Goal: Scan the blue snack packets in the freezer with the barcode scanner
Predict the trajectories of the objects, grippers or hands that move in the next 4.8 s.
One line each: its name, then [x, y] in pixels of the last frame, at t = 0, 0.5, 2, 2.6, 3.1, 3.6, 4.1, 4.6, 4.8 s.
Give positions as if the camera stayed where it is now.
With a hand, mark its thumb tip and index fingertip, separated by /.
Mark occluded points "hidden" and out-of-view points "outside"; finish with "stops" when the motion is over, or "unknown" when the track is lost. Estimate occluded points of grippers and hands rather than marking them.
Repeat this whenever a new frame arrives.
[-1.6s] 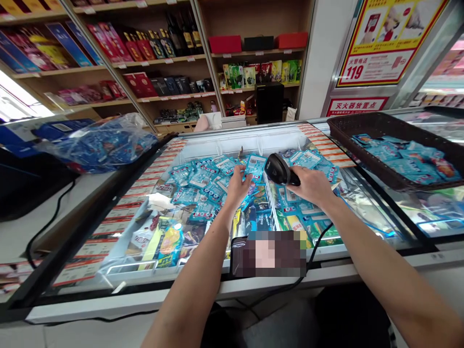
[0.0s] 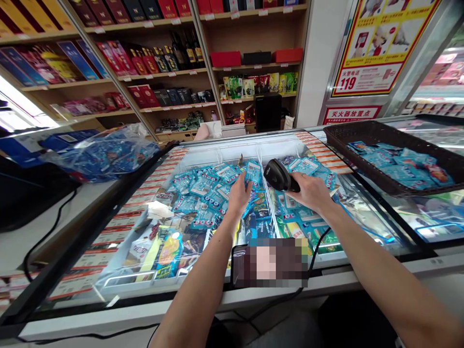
black barcode scanner: [279, 177] [287, 170] [337, 165] [334, 165] [324, 168] [319, 170] [316, 171] [312, 174] [311, 174]
left hand: [252, 182]/[246, 171] [262, 188]/[264, 186] [334, 226]/[321, 194] [323, 207]/[312, 181] [312, 201]/[303, 172] [265, 185]/[261, 180] [305, 211]/[279, 195] [280, 191]/[271, 186] [270, 179]/[264, 176]
right hand: [288, 189]/[289, 178] [294, 184]/[297, 173] [332, 181]/[343, 171] [330, 180]/[340, 171] [323, 183]/[331, 174] [320, 186]/[327, 174] [316, 187]/[324, 175] [316, 189]/[321, 176] [314, 190]/[320, 177]

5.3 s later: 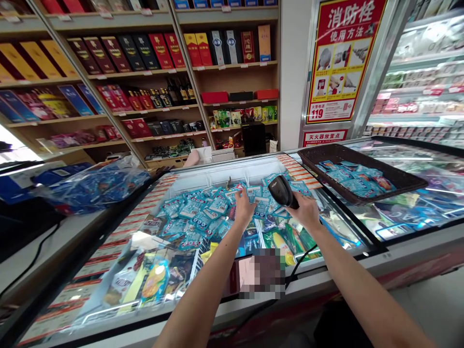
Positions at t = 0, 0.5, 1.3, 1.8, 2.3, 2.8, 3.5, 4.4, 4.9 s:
black barcode scanner: [283, 192] [277, 191] [249, 201] [248, 205] [247, 206] [256, 196] [262, 191] [262, 193] [255, 200]
blue snack packet: [248, 197] [244, 203] [229, 195] [230, 198] [230, 198] [215, 198] [219, 197] hidden hidden
blue snack packet: hidden hidden hidden hidden hidden hidden hidden [246, 203] [239, 193]
left hand: [256, 203]/[247, 188] [243, 199]/[241, 198] [230, 203]/[227, 197] [227, 203]/[226, 199] [227, 203]/[226, 198] [215, 202]/[206, 192] [238, 208]/[238, 204] [250, 206]/[243, 204] [239, 202]/[234, 198]
right hand: [286, 205]/[290, 194] [281, 203]/[284, 192] [257, 212]/[255, 201] [256, 215]/[255, 205] [256, 217]/[255, 206] [262, 207]/[263, 198] [266, 202]/[269, 194] [266, 203]/[269, 196] [262, 211]/[262, 201]

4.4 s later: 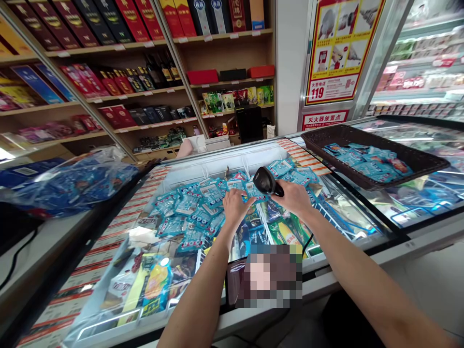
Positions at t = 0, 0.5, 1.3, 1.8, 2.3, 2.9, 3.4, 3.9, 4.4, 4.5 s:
black barcode scanner: [268, 183] [260, 191] [258, 194] [258, 195] [259, 192] [268, 181] [274, 173] stops
blue snack packet: [249, 194] [241, 184] [240, 184] [240, 184] [240, 183] [235, 182] hidden hidden hidden hidden
left hand: [254, 198]/[246, 196] [242, 194]/[236, 190] [241, 195]/[237, 190] [241, 195]/[237, 191] [241, 194]/[237, 189] [249, 200]/[252, 190] [248, 197]/[249, 190] [253, 184]/[249, 181] [260, 185]/[253, 187] [255, 182]/[250, 184]
right hand: [273, 194]/[275, 186] [269, 203]/[268, 192] [267, 205]/[267, 194] [267, 205]/[267, 195] [268, 204]/[267, 194] [273, 192]/[275, 182] [280, 185]/[283, 177] stops

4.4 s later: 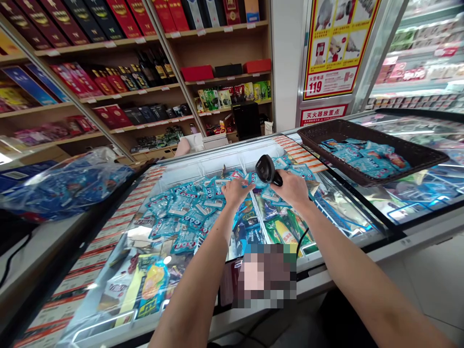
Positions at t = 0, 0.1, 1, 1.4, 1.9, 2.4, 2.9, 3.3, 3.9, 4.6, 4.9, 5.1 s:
black barcode scanner: [268, 171] [268, 170] [255, 191] [255, 190] [260, 180] [263, 177] [265, 174] [264, 175] [264, 175] [262, 177] stops
blue snack packet: [247, 181] [241, 177] [230, 183] [230, 184] [220, 186] [213, 187] hidden hidden hidden hidden hidden hidden
blue snack packet: hidden hidden hidden hidden hidden hidden hidden hidden [248, 183] [244, 181] [240, 176] [236, 177]
left hand: [254, 184]/[247, 186] [249, 182]/[244, 184] [221, 187]/[219, 186] [221, 187]/[220, 186] [215, 189]/[209, 182] [244, 202]/[249, 195] [237, 197]/[246, 187] [251, 192]/[251, 181] [254, 185]/[241, 183] [248, 185]/[241, 181] [239, 184]/[233, 177] [229, 181]/[229, 180]
right hand: [273, 183]/[276, 174] [273, 183]/[276, 175] [265, 200]/[263, 189] [264, 200]/[263, 189] [266, 194]/[269, 181] [270, 189]/[273, 180] [271, 187]/[274, 177] [271, 187]/[273, 177] [269, 187]/[272, 177] [268, 189]/[271, 179] [268, 189]/[270, 179] [266, 193]/[268, 181]

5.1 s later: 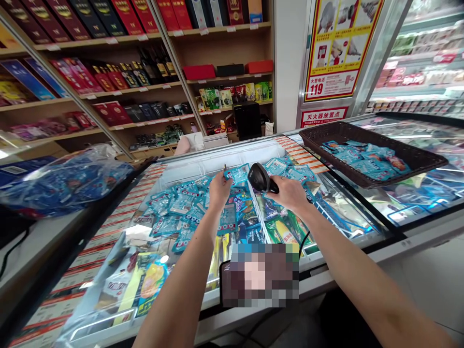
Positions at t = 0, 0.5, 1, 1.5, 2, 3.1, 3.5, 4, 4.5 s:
black barcode scanner: [262, 179] [255, 190] [255, 193] [259, 184] [268, 176] [283, 175] [283, 173] [280, 176] [270, 188]
blue snack packet: [238, 176] [232, 183] [231, 183] [230, 184] [235, 180] [235, 180] [235, 180] [235, 180] hidden
blue snack packet: hidden hidden hidden hidden hidden [273, 193] [272, 191] [258, 189] [236, 180]
left hand: [231, 180]/[231, 179] [222, 188]/[221, 186] [221, 189]/[221, 187] [219, 188]/[217, 183] [243, 199]/[244, 185] [256, 196]/[256, 190] [278, 194]/[267, 185] [257, 193]/[252, 192] [239, 187]/[234, 189]
right hand: [268, 192]/[270, 180] [265, 201]/[264, 190] [264, 203]/[264, 193] [268, 196]/[268, 186] [273, 190]/[276, 179] [288, 186]/[291, 177] [288, 186]/[291, 176] [284, 188]/[288, 179] [278, 199]/[278, 188]

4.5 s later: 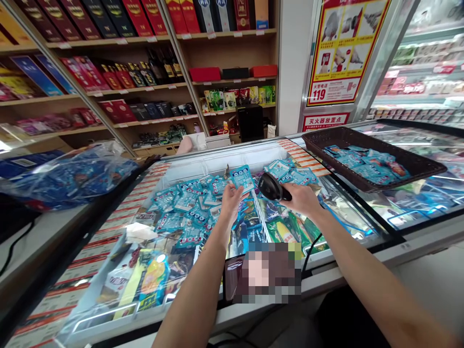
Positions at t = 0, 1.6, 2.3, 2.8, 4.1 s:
black barcode scanner: [273, 189] [276, 184] [278, 181] [280, 179] [274, 187]
blue snack packet: hidden hidden hidden [264, 190] [250, 186]

